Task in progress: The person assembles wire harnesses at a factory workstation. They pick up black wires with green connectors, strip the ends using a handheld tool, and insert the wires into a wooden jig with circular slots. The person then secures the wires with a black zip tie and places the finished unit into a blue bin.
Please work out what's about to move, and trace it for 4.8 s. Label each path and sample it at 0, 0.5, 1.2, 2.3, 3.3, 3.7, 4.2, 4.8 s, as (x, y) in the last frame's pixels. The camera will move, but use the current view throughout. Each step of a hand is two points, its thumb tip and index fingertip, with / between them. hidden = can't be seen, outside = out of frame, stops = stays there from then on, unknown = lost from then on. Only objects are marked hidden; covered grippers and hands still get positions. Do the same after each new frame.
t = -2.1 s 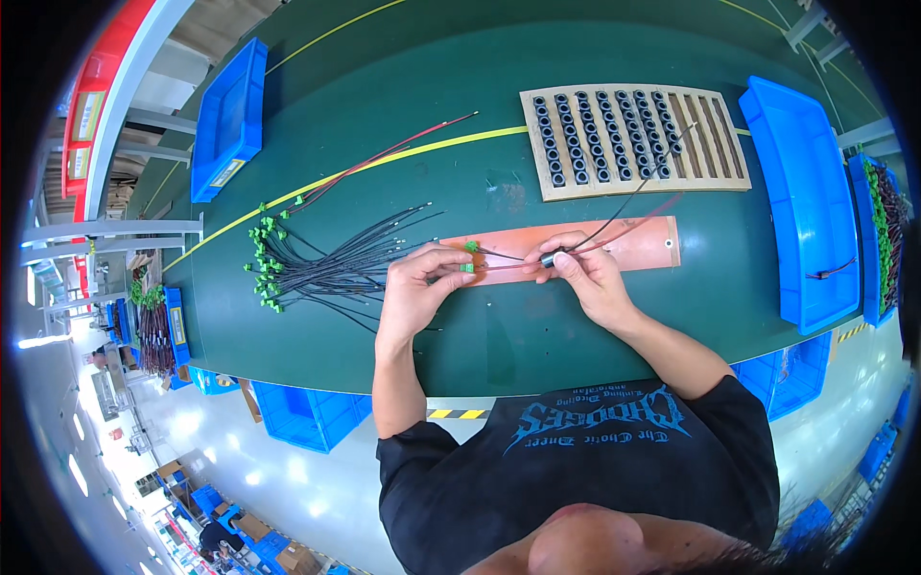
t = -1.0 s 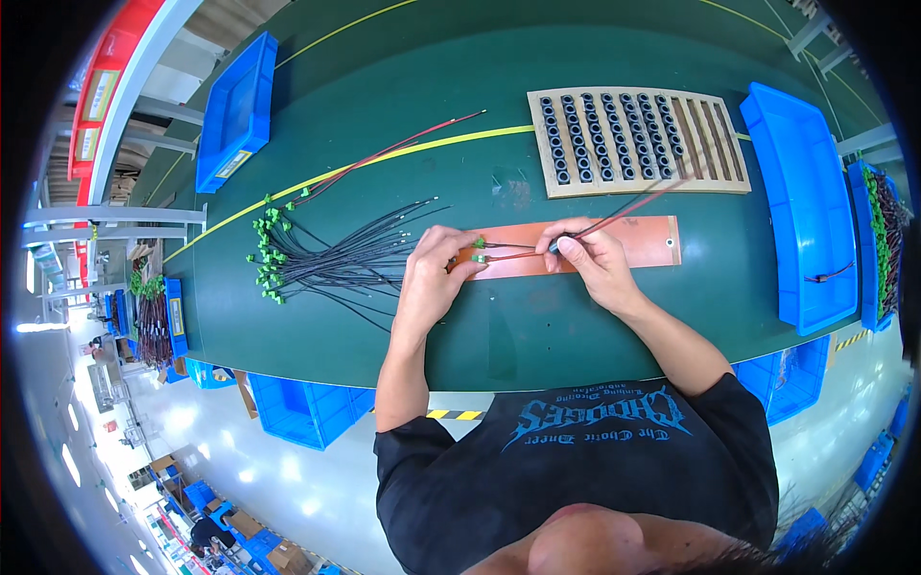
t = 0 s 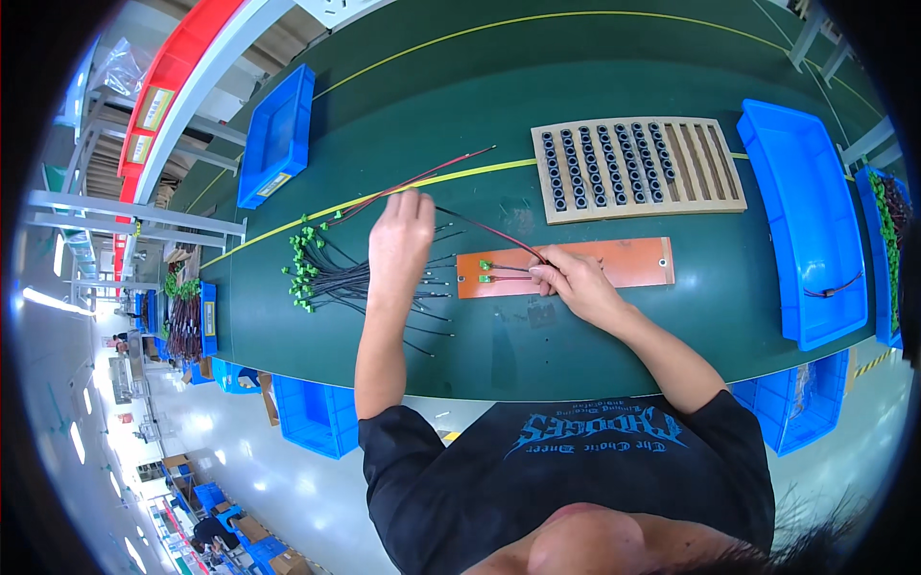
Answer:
red and black wire harness with green connectors and ferrite core: (541, 260) (550, 263) (585, 248) (587, 250) (586, 252) (588, 252) (587, 252) (582, 257)
left hand: (427, 220)/(430, 201) (540, 239)/(541, 234) (564, 251)/(561, 245) (566, 261)/(563, 260) stops
right hand: (536, 271)/(536, 269) (540, 275)/(544, 269) (595, 240)/(604, 240) (598, 242)/(606, 241) (596, 242)/(606, 241) (597, 243)/(605, 243) (596, 255)/(601, 243) (596, 255)/(602, 244)

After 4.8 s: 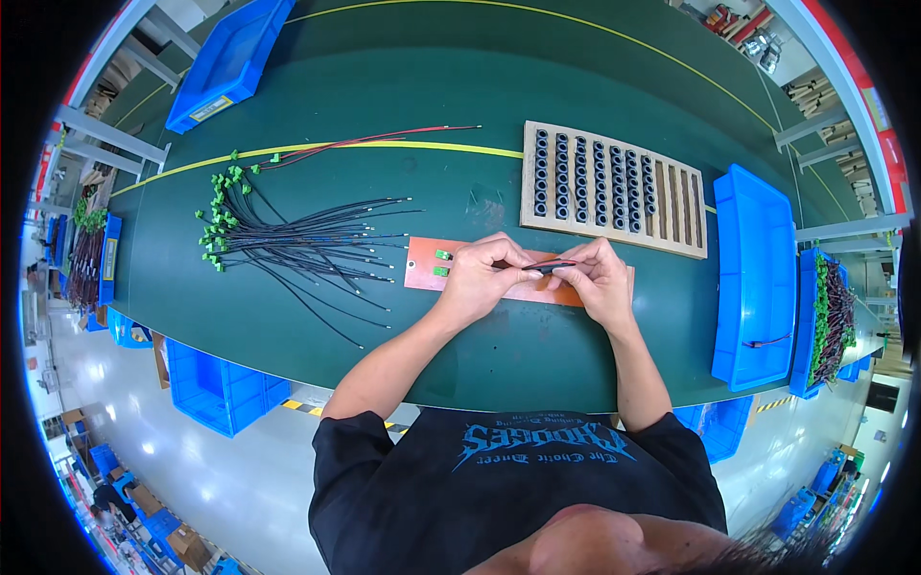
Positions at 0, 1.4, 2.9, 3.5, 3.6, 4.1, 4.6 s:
left hand: (533, 273)/(524, 270) (539, 280)/(528, 278) (541, 279)/(553, 268) (547, 275)/(550, 276) (548, 276)/(551, 277) (528, 269)/(539, 256) (512, 271)/(523, 267)
right hand: (561, 269)/(569, 259) (558, 263)/(554, 251) (604, 266)/(599, 259) (574, 270)/(569, 266) (574, 270)/(568, 266) (572, 267)/(570, 275) (568, 274)/(577, 278)

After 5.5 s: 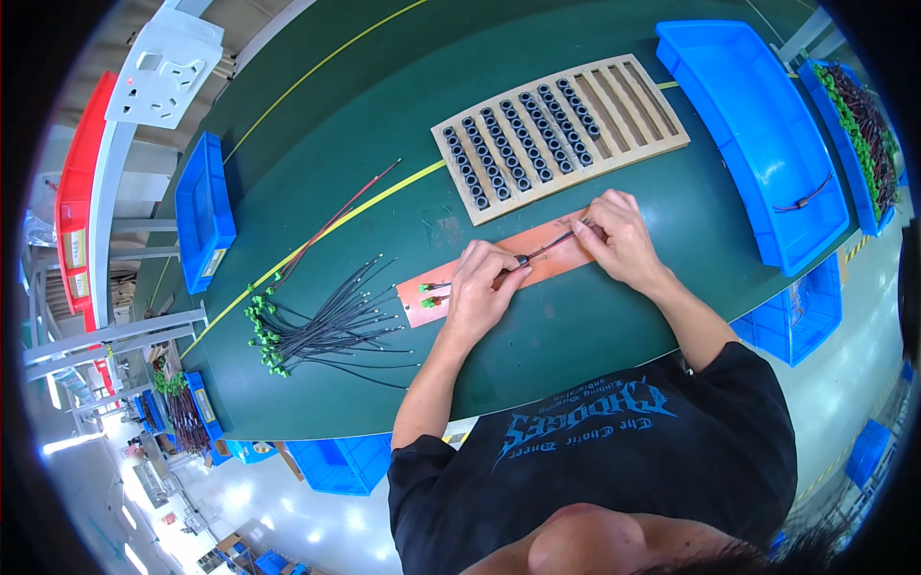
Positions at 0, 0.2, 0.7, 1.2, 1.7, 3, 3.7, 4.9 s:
right hand: (578, 227)/(590, 232) (583, 224)/(598, 230) (587, 222)/(604, 229) (584, 224)/(601, 230) (572, 254)/(569, 238) (560, 244)/(564, 240) (624, 224)/(623, 202) (557, 251)/(563, 246)

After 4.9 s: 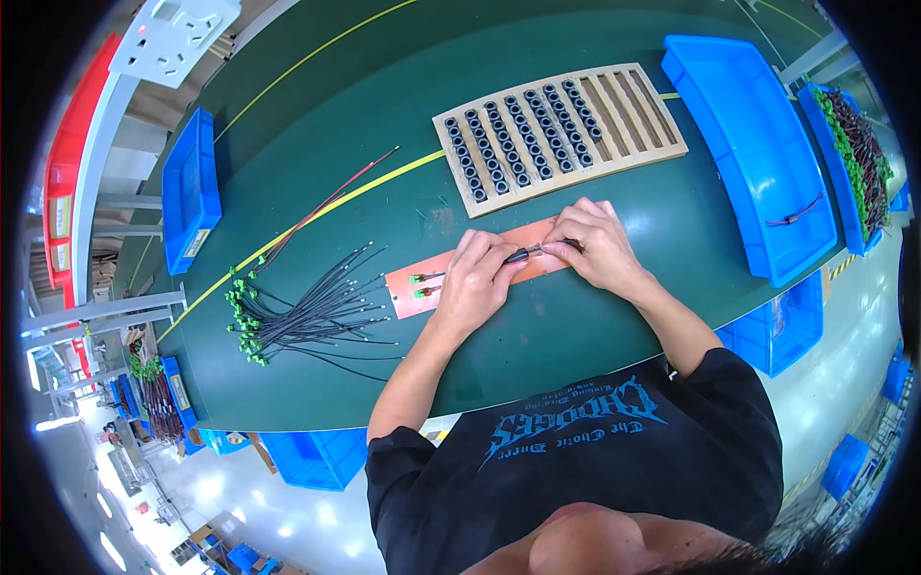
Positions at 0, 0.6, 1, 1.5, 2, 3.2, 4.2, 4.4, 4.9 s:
red and black wire harness with green connectors and ferrite core: (517, 256) (524, 254) (525, 253) (527, 252) (526, 252) (525, 254) (537, 247) (545, 237) (553, 232)
left hand: (520, 263)/(515, 251) (526, 262)/(521, 247) (524, 266)/(517, 249) (528, 263)/(519, 249) (517, 265)/(513, 255) (515, 268)/(518, 259) (557, 247)/(554, 241) (559, 234)/(559, 234) (554, 239)/(554, 233)
right hand: (551, 250)/(557, 245) (556, 248)/(563, 245) (552, 248)/(562, 245) (558, 243)/(567, 240) (560, 243)/(568, 238) (561, 247)/(567, 241) (564, 237)/(566, 230) (573, 215)/(571, 217) (580, 216)/(576, 227)

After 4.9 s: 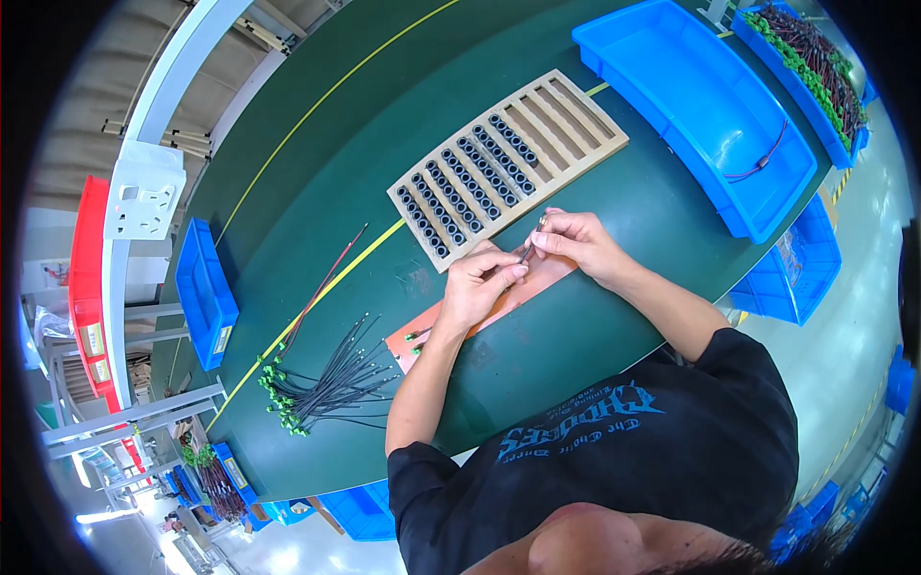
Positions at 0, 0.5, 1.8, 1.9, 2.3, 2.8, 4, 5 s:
red and black wire harness with green connectors and ferrite core: (518, 263) (480, 291) (460, 319) (474, 317) (489, 313) (502, 313) (779, 155) (772, 185)
left hand: (522, 269)/(522, 262) (505, 291)/(499, 268) (471, 318)/(482, 301) (484, 317)/(493, 303) (498, 314)/(505, 298) (520, 322)/(512, 299) (518, 313)/(500, 285) (481, 314)/(478, 302)
right hand: (536, 241)/(537, 252) (540, 222)/(531, 236) (425, 197)/(430, 230) (426, 205)/(435, 239) (445, 236)/(434, 246) (493, 262)/(486, 273) (793, 140)/(786, 151) (532, 155)/(544, 142)

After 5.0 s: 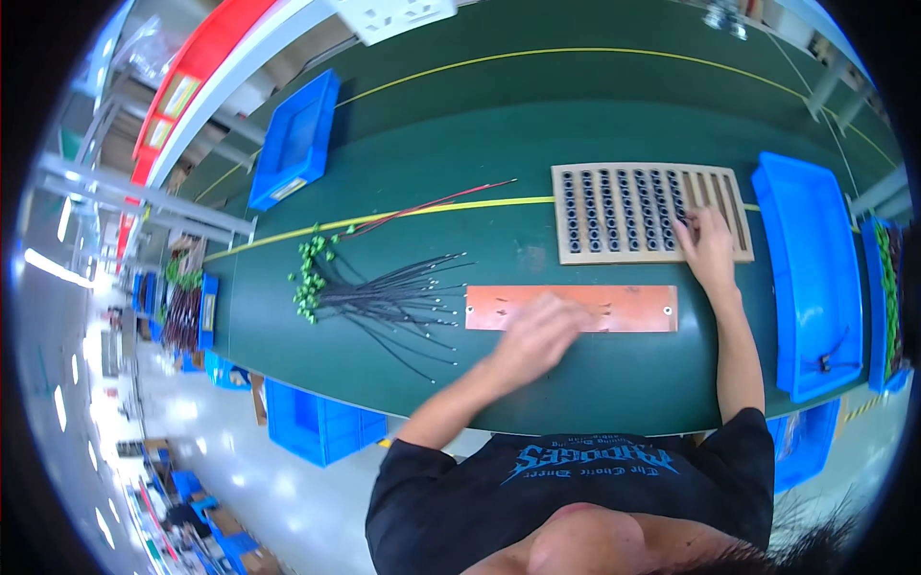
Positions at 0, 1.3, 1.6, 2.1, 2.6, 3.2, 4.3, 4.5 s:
red and black wire pair with green connectors: hidden (357, 293) (368, 288) (297, 266) (395, 278) (587, 303) (564, 314) (566, 315)
small black ferrite ring: (686, 224) (690, 223) (693, 223) (707, 219) (698, 250) (680, 302) (663, 310) (667, 298)
left hand: (574, 319)/(581, 308) (352, 289)/(354, 280) (373, 285)/(374, 274) (283, 259)/(281, 250) (318, 199)/(328, 183) (577, 310)/(571, 306) (620, 314)/(613, 318) (613, 312)/(608, 318)
right hand: (678, 221)/(692, 218) (680, 217)/(691, 219) (681, 217)/(692, 218) (700, 208)/(703, 205) (721, 207)/(716, 206) (661, 296)/(650, 284) (640, 304)/(632, 302) (659, 293)/(644, 288)

